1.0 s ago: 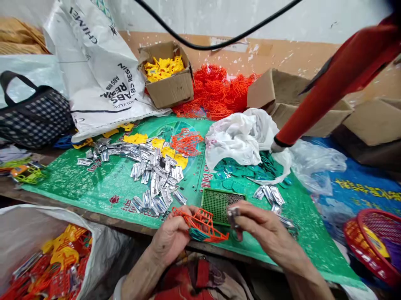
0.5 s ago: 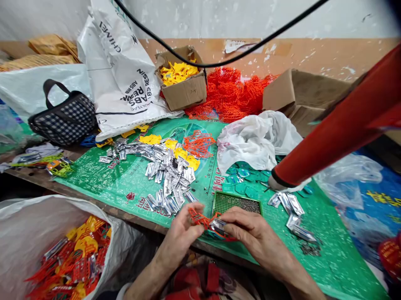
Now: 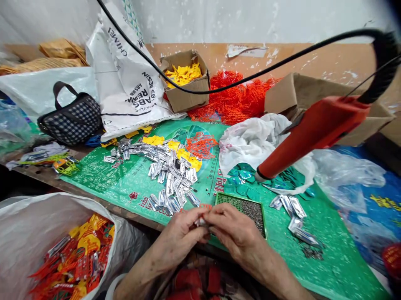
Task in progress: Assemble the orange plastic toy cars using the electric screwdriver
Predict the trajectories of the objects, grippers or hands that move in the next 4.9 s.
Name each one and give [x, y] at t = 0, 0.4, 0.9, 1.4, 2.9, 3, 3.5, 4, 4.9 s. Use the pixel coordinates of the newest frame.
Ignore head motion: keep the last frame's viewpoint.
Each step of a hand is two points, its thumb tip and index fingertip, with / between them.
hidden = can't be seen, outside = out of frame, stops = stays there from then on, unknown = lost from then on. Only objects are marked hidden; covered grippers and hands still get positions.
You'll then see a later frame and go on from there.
orange plastic toy car frame: [204, 213] [210, 212] [212, 211] [219, 214] [222, 215] [222, 214] [215, 222] [198, 226] [206, 225]
silver plastic side panel: [202, 222] [212, 219] [219, 227] [222, 236] hidden hidden [218, 243] [198, 215] [205, 215]
red electric screwdriver: [310, 135] [310, 135] [310, 135] [310, 135] [310, 135] [310, 135] [310, 135] [310, 135] [275, 178]
left hand: [208, 232]/[220, 221] [209, 229]/[217, 215] [212, 223]/[219, 222] [219, 231]/[230, 230] [207, 231]/[217, 234] [208, 231]/[217, 236] [209, 242]/[213, 255] [201, 224]/[205, 223] [211, 225]/[211, 221]
right hand: [212, 226]/[202, 221] [221, 223]/[220, 223] [221, 227]/[224, 224] [231, 235]/[227, 235] [233, 234]/[227, 230] [233, 233]/[228, 230] [220, 239]/[220, 240] [325, 174]/[365, 156] [231, 194]/[237, 194]

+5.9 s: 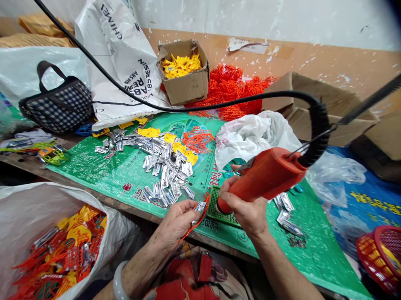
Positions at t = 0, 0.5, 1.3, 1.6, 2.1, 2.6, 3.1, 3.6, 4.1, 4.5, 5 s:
orange plastic toy car frame: [200, 216] [198, 219] [197, 221] [202, 205] [199, 203] [200, 203] [201, 204] [201, 204] [203, 208] [205, 213] [200, 220]
silver plastic side panel: [200, 207] [200, 208] [200, 208] [203, 211] [202, 214] [202, 215] [202, 214] [202, 215] [203, 214] [204, 209] [200, 208]
red electric screwdriver: [262, 178] [298, 161] [276, 163] [291, 163] [304, 166] [299, 165] [300, 165] [300, 168] [297, 167] [317, 173] [306, 171]
left hand: [204, 215]/[205, 210] [207, 213]/[206, 211] [204, 217]/[207, 213] [206, 217]/[209, 213] [202, 216]/[208, 213] [201, 216]/[208, 214] [202, 216]/[208, 217] [203, 217]/[208, 220] [206, 215]/[210, 219] [207, 212]/[208, 214] [204, 213]/[205, 213]
right hand: [222, 191]/[229, 190] [231, 183]/[237, 180] [216, 187]/[221, 187] [222, 187]/[226, 186] [227, 193]/[231, 191] [226, 189]/[230, 188] [226, 190]/[229, 191] [226, 192]/[230, 192] [226, 192]/[229, 195] [233, 193]/[239, 189] [225, 191]/[232, 186]

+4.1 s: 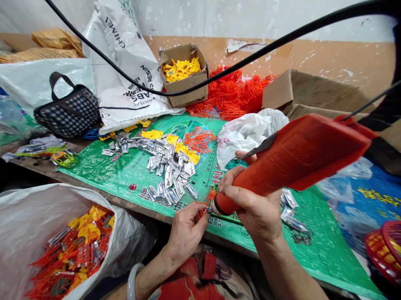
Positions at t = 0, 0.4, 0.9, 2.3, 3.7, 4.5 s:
orange plastic toy car frame: [206, 205] [207, 210] [203, 217] [200, 223] [202, 204] [201, 205]
silver plastic side panel: [206, 211] [207, 206] [202, 205] [202, 211] [200, 198] [200, 198]
red electric screwdriver: [291, 160] [309, 164] [299, 162] [284, 174] [261, 174] [259, 176]
left hand: [208, 211]/[213, 216] [210, 209]/[211, 211] [207, 209]/[208, 210] [210, 208]/[212, 209] [203, 201]/[203, 199] [203, 201]/[204, 199]
right hand: [226, 186]/[229, 189] [232, 187]/[238, 182] [225, 185]/[231, 181] [215, 194]/[226, 170] [219, 189]/[224, 193] [219, 189]/[224, 188]

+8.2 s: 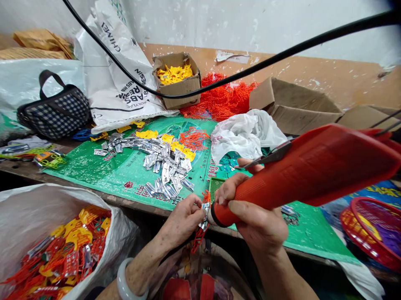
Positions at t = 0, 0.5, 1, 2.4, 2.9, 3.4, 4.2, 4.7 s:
orange plastic toy car frame: [202, 222] [202, 222] [200, 223] [188, 210] [158, 209] [173, 200] [178, 192] [187, 189]
silver plastic side panel: [204, 216] [205, 215] [203, 214] [175, 198] hidden hidden hidden hidden
silver plastic side panel: hidden hidden hidden hidden hidden [177, 184] [188, 188] [184, 192]
left hand: [209, 213]/[203, 212] [211, 211]/[204, 212] [209, 209]/[202, 211] [173, 194]/[188, 198] [155, 208]/[162, 202] [168, 191]/[170, 194] [185, 192]/[185, 192] [190, 198]/[194, 182]
right hand: [228, 202]/[237, 170] [222, 205]/[231, 198] [216, 205]/[226, 178] unknown

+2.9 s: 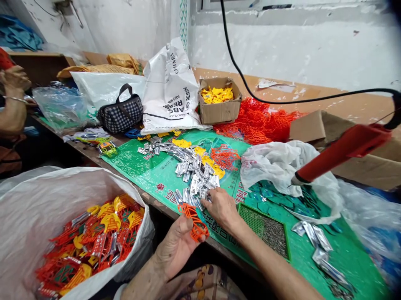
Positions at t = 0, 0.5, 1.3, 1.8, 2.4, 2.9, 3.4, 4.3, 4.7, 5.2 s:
orange plastic toy car frame: [194, 221] [203, 214] [211, 208] [221, 208] [230, 227] [237, 213] [234, 217] [251, 232] stops
silver plastic side panel: hidden [209, 199] [222, 207] [217, 210] [231, 217] [237, 228] [238, 235] [258, 252] [256, 256] [256, 256]
left hand: [194, 219]/[196, 214] [200, 204]/[200, 207] [219, 211]/[218, 210] [225, 218]/[228, 202] [233, 224]/[236, 224] [232, 226]/[242, 231] [231, 233]/[241, 234] [238, 251]/[258, 251] [243, 258]/[259, 254] [241, 249]/[252, 260]
right hand: [205, 199]/[207, 199] [208, 200]/[209, 208] [223, 212]/[217, 208] [223, 229]/[214, 207] [233, 220]/[224, 212] [241, 229]/[241, 232] [247, 238]/[243, 240] [261, 257]/[257, 255] [259, 258]/[255, 257] [257, 257]/[248, 244]

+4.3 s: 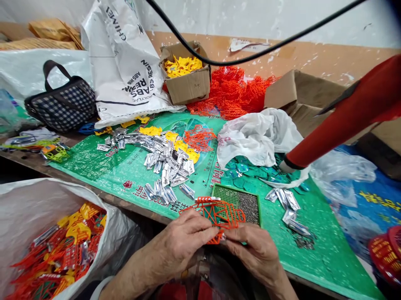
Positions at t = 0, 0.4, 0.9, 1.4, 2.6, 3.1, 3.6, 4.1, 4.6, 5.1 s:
orange plastic toy car frame: [216, 217] [215, 219] [215, 217] [221, 221] [223, 215] [211, 217] [187, 229] [190, 232] stops
silver plastic side panel: [208, 199] [206, 202] [202, 204] [218, 199] [209, 200] hidden hidden hidden hidden hidden
silver plastic side panel: [222, 238] [220, 241] [221, 242] [221, 243] [222, 238] [215, 225] [192, 212] [195, 216] [193, 217] [195, 219]
red electric screwdriver: [345, 115] [345, 115] [345, 115] [345, 115] [345, 115] [345, 115] [345, 115] [316, 121] [275, 169] [268, 172]
left hand: [204, 240]/[223, 236] [209, 245]/[224, 238] [207, 237]/[218, 245] [199, 240]/[212, 240] [213, 242]/[211, 240] [217, 244]/[216, 252] [199, 222]/[203, 226] [202, 223]/[208, 226] [200, 224]/[206, 226] [202, 227]/[207, 218]
right hand: [223, 243]/[221, 241] [222, 245]/[219, 244] [221, 243]/[211, 233] [230, 243]/[227, 233] unknown

